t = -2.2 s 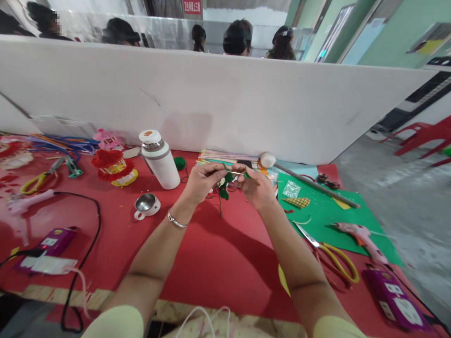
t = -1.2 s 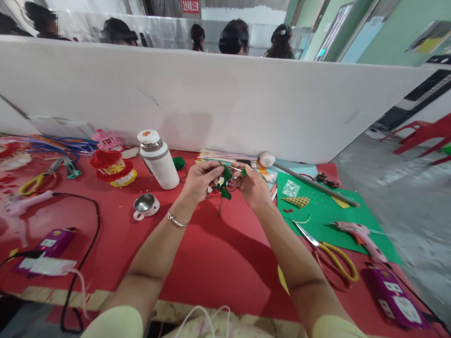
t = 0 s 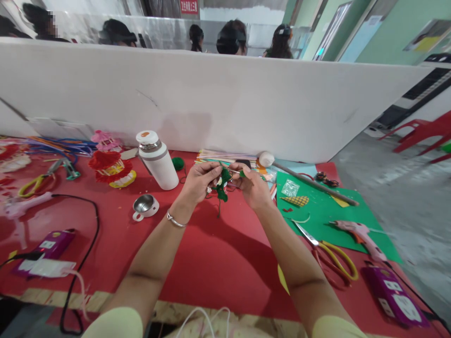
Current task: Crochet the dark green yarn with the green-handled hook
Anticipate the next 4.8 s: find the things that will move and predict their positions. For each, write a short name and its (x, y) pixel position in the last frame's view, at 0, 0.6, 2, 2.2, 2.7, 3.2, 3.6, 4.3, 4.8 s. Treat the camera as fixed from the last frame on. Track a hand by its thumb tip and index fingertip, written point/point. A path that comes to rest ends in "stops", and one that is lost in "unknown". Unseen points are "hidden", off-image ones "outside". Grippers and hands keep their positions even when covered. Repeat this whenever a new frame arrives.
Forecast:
green-handled crochet hook: (243, 175) (243, 176) (245, 178) (246, 181) (244, 179) (243, 181) (244, 181) (255, 184) (239, 187)
left hand: (224, 168)/(223, 170) (224, 167)/(223, 169) (224, 171)/(224, 167) (224, 172)/(224, 167) (227, 176)/(227, 170) (224, 180)/(226, 176) (223, 180)/(225, 176) (224, 180)/(227, 175) (224, 176)/(223, 171)
right hand: (244, 167)/(236, 173) (242, 169)/(235, 170) (239, 168)/(229, 176) (236, 171)/(227, 177) (240, 173)/(231, 178) (242, 176)/(237, 183) (242, 174)/(237, 182) (242, 178)/(234, 187) (230, 185)/(224, 176)

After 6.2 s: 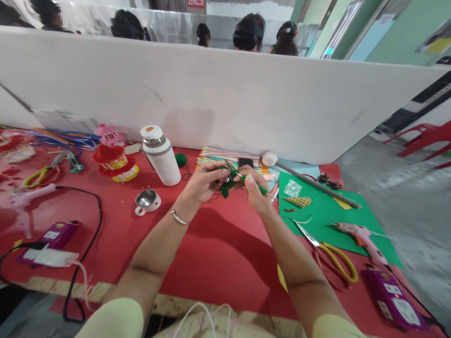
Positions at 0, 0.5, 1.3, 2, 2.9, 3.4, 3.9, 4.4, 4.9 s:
green-handled crochet hook: (252, 183) (247, 184) (248, 187) (248, 188) (252, 192) (251, 175) (252, 177) (244, 185) (252, 183)
dark green crocheted yarn piece: (229, 181) (226, 180) (229, 182) (218, 184) (213, 193) (227, 177) (226, 181) (228, 172) (214, 189)
left hand: (231, 171)/(231, 166) (229, 169)/(229, 165) (228, 171)/(227, 166) (218, 173)/(217, 170) (216, 184)/(220, 180) (228, 171)/(234, 172) (230, 172)/(230, 165) (231, 169)/(229, 164) (222, 174)/(226, 167)
right hand: (246, 176)/(234, 182) (241, 174)/(232, 178) (240, 186)/(230, 179) (236, 189)/(229, 177) (240, 196)/(230, 189) (245, 170)/(233, 169) (245, 171)/(234, 178) (238, 179)/(231, 175) (241, 183)/(231, 177)

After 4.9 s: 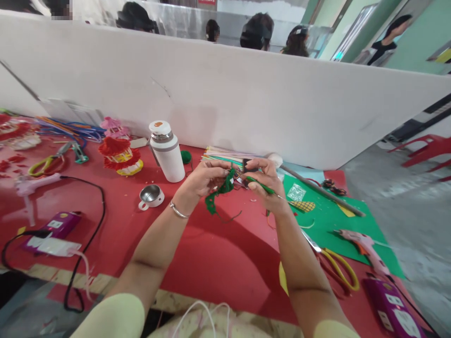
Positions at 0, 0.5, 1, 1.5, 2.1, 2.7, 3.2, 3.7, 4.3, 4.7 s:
green-handled crochet hook: (261, 185) (263, 189) (261, 195) (262, 197) (259, 199) (268, 197) (275, 199) (289, 196) (258, 189) (258, 190)
dark green crocheted yarn piece: (221, 189) (229, 186) (220, 190) (219, 192) (217, 193) (222, 188) (230, 186) (228, 190) (230, 182) (233, 185)
left hand: (231, 174)/(235, 168) (236, 179)/(237, 172) (227, 186)/(233, 180) (225, 192)/(231, 184) (223, 188)/(230, 183) (227, 190)/(233, 184) (231, 190)/(234, 189) (229, 184)/(228, 184) (234, 177)/(234, 177) (239, 182)/(238, 182)
right hand: (250, 185)/(240, 177) (250, 192)/(242, 180) (247, 197)/(240, 187) (248, 197)/(238, 195) (244, 199)/(237, 195) (251, 194)/(241, 193) (255, 194)/(244, 193) (271, 191)/(261, 188) (249, 180)/(241, 172) (247, 181)/(242, 179)

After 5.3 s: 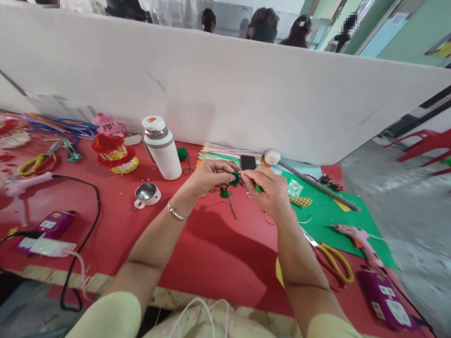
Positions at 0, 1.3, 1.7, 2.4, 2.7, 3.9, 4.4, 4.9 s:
green-handled crochet hook: (256, 186) (275, 178) (270, 178) (271, 181) (269, 181) (271, 174) (270, 175) (265, 171)
left hand: (237, 177)/(235, 179) (242, 172)/(240, 171) (240, 170)/(240, 168) (239, 169)/(239, 168) (240, 169)/(239, 168) (237, 170)/(240, 171) (238, 171)/(240, 172) (231, 155)/(237, 171)
right hand: (244, 179)/(238, 175) (286, 165)/(262, 170) (288, 183)/(261, 176) (281, 186)/(257, 176) (278, 186)/(257, 177) (297, 171)/(263, 172) (295, 171)/(262, 174) (278, 167)/(256, 167)

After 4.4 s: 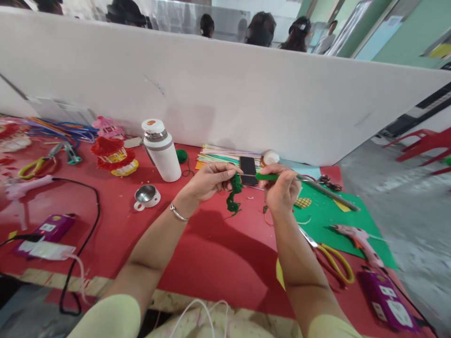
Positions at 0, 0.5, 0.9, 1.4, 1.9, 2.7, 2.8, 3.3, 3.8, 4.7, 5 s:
green-handled crochet hook: (268, 177) (263, 172) (260, 173) (260, 172) (266, 178) (278, 172) (276, 173) (276, 172) (268, 177) (263, 183) (262, 183)
dark green crocheted yarn piece: (235, 191) (236, 184) (238, 179) (235, 178) (237, 176) (246, 170) (245, 170) (245, 171) (239, 169) stops
left hand: (236, 172)/(239, 173) (229, 157)/(236, 172) (237, 170)/(236, 169) (233, 161)/(234, 168) (237, 165)/(238, 172) (234, 170)/(228, 175) (232, 166)/(230, 167) (229, 161)/(223, 175) (235, 162)/(237, 158) (236, 169)/(234, 152) (237, 169)/(233, 151)
right hand: (291, 172)/(260, 175) (276, 168)/(254, 168) (257, 172)/(249, 166) (246, 174)/(248, 166) (253, 166)/(246, 182) (270, 160)/(259, 165) (268, 160)/(257, 166) (270, 161)/(257, 167) (260, 166)/(246, 171) (258, 172)/(243, 177) (255, 172)/(241, 179)

